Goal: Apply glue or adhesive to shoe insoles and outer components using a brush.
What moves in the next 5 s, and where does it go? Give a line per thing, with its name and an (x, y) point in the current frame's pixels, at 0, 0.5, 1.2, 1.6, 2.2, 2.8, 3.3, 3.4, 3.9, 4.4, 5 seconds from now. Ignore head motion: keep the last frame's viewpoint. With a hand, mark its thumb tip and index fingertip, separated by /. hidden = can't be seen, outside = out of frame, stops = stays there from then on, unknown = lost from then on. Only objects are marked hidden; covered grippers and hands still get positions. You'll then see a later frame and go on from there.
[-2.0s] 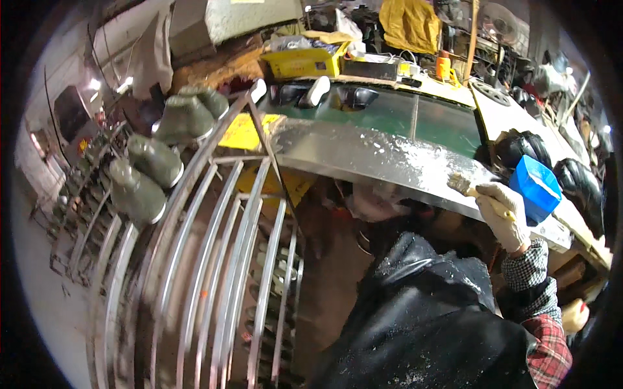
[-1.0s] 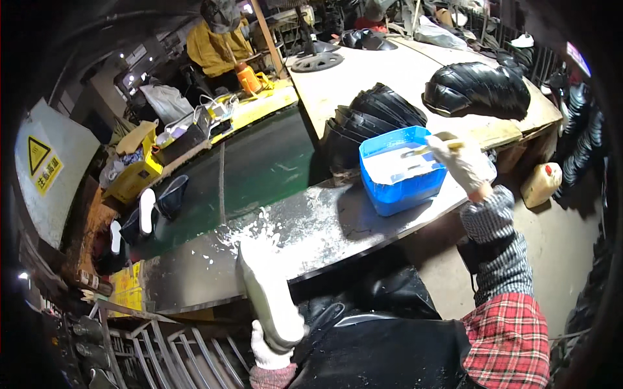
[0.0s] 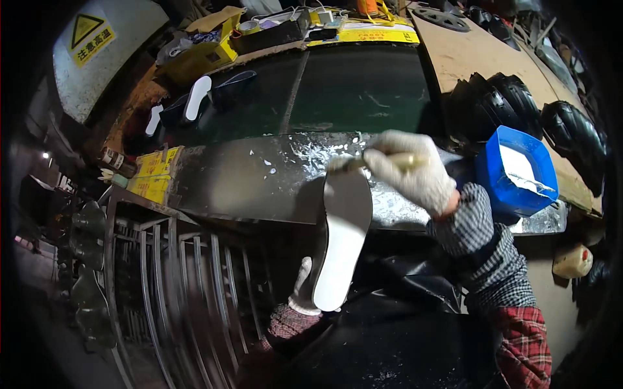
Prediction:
wooden-handled glue brush: (375, 162) (378, 305) (366, 234) (579, 149) (575, 137) (535, 110) hidden hidden (274, 139) (375, 170) (556, 169)
green shoe last with white insole: (343, 236) (341, 217) (299, 220) (258, 80) stops
stack of black shoe uppers: (508, 100) (508, 100) (508, 100) (508, 100) (508, 100) (510, 101) (560, 100) (544, 73) (247, 188) (205, 176) (218, 178)
left hand: (297, 254)/(341, 251) (304, 251)/(344, 247) (265, 229)/(306, 232) (263, 139)/(275, 139) (295, 170)/(294, 167) (281, 184)/(297, 178) (321, 158)/(339, 148) (347, 146)/(370, 130) (190, 222)/(217, 187) (215, 194)/(199, 167) (148, 189)/(151, 177)
right hand: (371, 174)/(371, 172) (395, 314)/(387, 295) (378, 245)/(364, 226) (571, 174)/(567, 156) (551, 149)/(560, 140) (521, 117)/(527, 111) (564, 102)/(575, 96) (561, 106)/(574, 93) (287, 234)/(284, 224) (384, 202)/(379, 187) (566, 193)/(563, 182)

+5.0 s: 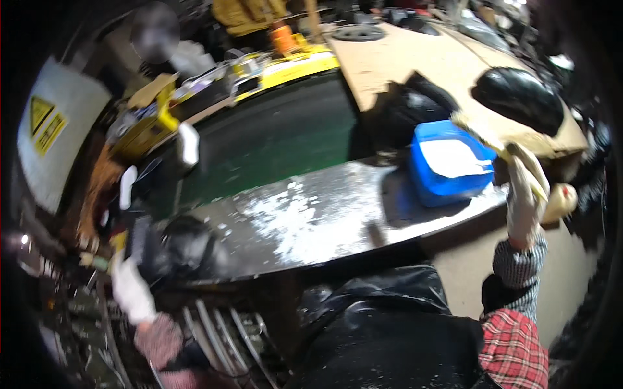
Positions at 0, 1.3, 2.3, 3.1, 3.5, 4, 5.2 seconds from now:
wooden-handled glue brush: (492, 144) (265, 238) (368, 228) (382, 233) (495, 145) (368, 249) (331, 313)
green shoe last with white insole: (84, 301) (84, 301) (84, 301) (78, 290) (249, 259) (283, 279) (294, 270)
black shoe upper: (142, 248) (286, 246) (248, 191) (158, 177) stops
left hand: (130, 268)/(130, 256) (294, 256)/(295, 246) (262, 223)/(253, 218) (84, 292)/(77, 285) (203, 312)/(242, 288) (255, 310)/(294, 291) (267, 292)/(302, 282)
right hand: (509, 162)/(503, 152) (279, 244)/(274, 232) (380, 239)/(375, 226) (400, 235)/(399, 227) (494, 137)/(493, 142) (390, 245)/(383, 234) (345, 307)/(337, 291)

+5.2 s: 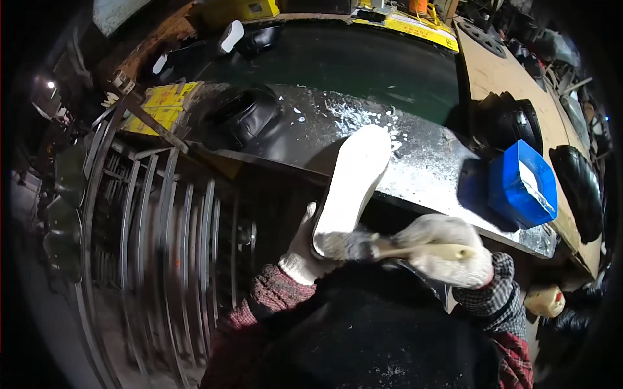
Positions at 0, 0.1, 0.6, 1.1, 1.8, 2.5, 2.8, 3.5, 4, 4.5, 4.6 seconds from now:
wooden-handled glue brush: (389, 249) (405, 191) (395, 182) (453, 197) (551, 194) (436, 163) (405, 126) (504, 164) (447, 216) (430, 212) (425, 210)
green shoe last with white insole: (352, 190) (347, 198) (335, 175) (249, 30) stops
black shoe upper: hidden hidden hidden hidden (249, 104) (324, 156) (356, 162) (373, 155) (357, 103) (296, 30) (296, 30)
left hand: (305, 201)/(351, 207) (300, 212)/(343, 220) (290, 193)/(338, 198) (223, 92)/(208, 69) (250, 134)/(265, 125) (335, 187)/(335, 166) (358, 183)/(362, 169) (363, 177)/(371, 166) (340, 118)/(339, 105) (98, 135)/(95, 126) (50, 194)/(43, 194)
right hand: (413, 248)/(405, 229) (425, 188)/(417, 180) (405, 216)/(395, 189) (454, 215)/(458, 195) (553, 190)/(552, 190) (453, 166)/(442, 158) (419, 145)/(404, 130) (511, 176)/(506, 164) (451, 242)/(452, 216) (445, 229)/(447, 210) (439, 228)/(438, 209)

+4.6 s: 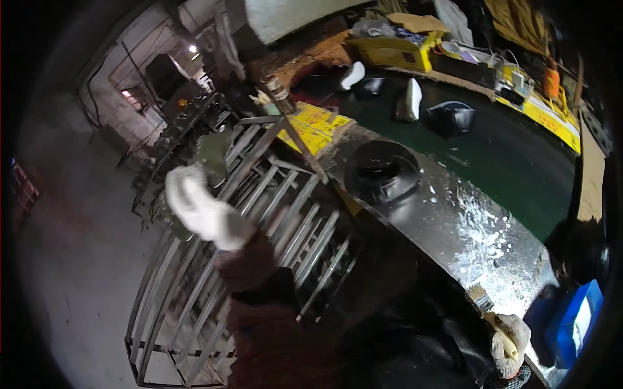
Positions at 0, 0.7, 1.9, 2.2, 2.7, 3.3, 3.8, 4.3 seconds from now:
wooden-handled glue brush: (492, 319) hidden (479, 299) (447, 343) (500, 293) (497, 255) (505, 304) hidden
green shoe last with white insole: (212, 151) (261, 138) (441, 281) (449, 282) (443, 278) (441, 248) (458, 125) (458, 125)
left hand: (196, 175)/(186, 168) (241, 183)/(270, 159) (398, 278)/(429, 297) (409, 280)/(437, 300) (403, 271)/(435, 303) (401, 243)/(436, 265) (380, 153)/(368, 122) (319, 131)/(323, 122)

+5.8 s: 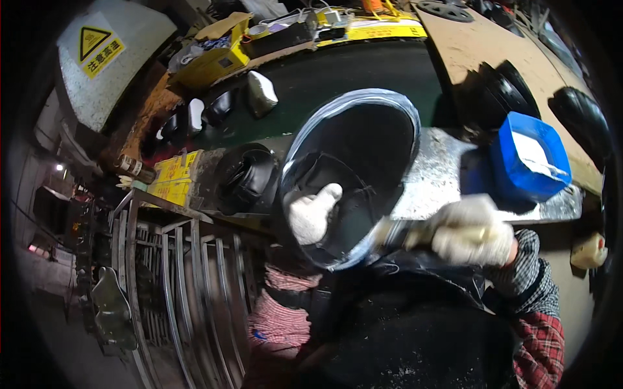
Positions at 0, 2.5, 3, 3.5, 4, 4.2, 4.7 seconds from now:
wooden-handled glue brush: (423, 233) (574, 178) (577, 169) (395, 167) (382, 253) (395, 222) (387, 268)
green shoe last with white insole: (109, 295) (107, 320) (338, 225) (353, 230) (365, 225) (362, 218) (361, 224)
black shoe upper: (349, 178) (245, 114) stops
left hand: (336, 189)/(339, 211) (147, 362)/(136, 320) (307, 261)/(353, 260) (359, 191)/(350, 174) (324, 254)/(361, 247) (320, 245)/(366, 246) (317, 253)/(359, 246)
right hand: (434, 245)/(427, 235) (568, 167)/(567, 152) (583, 162)/(577, 163) (395, 175)/(391, 169) (377, 258)/(377, 251) (395, 243)/(390, 242) (415, 268)/(405, 256)

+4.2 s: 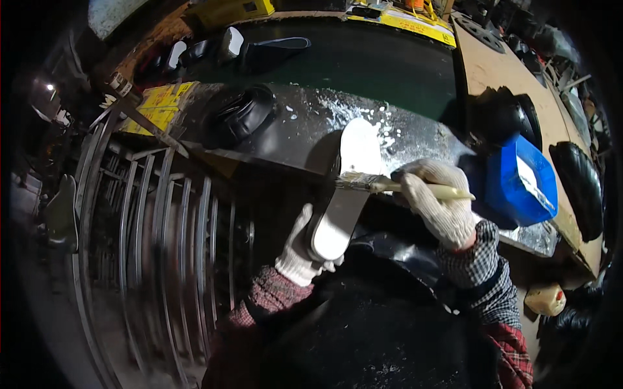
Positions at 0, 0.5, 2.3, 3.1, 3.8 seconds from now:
wooden-handled glue brush: (401, 188) (375, 238) (566, 186) (436, 140) (387, 238)
green shoe last with white insole: (346, 190) (341, 196) (297, 37) stops
black shoe upper: hidden hidden (131, 108) (338, 181) (361, 152)
left hand: (302, 202)/(350, 214) (294, 212)/(339, 215) (156, 125)/(164, 112) (339, 199)/(344, 196) (348, 167)/(339, 184)
right hand: (398, 209)/(389, 209) (405, 244)/(396, 230) (564, 189)/(564, 183) (450, 165)/(443, 147) (395, 264)/(383, 239)

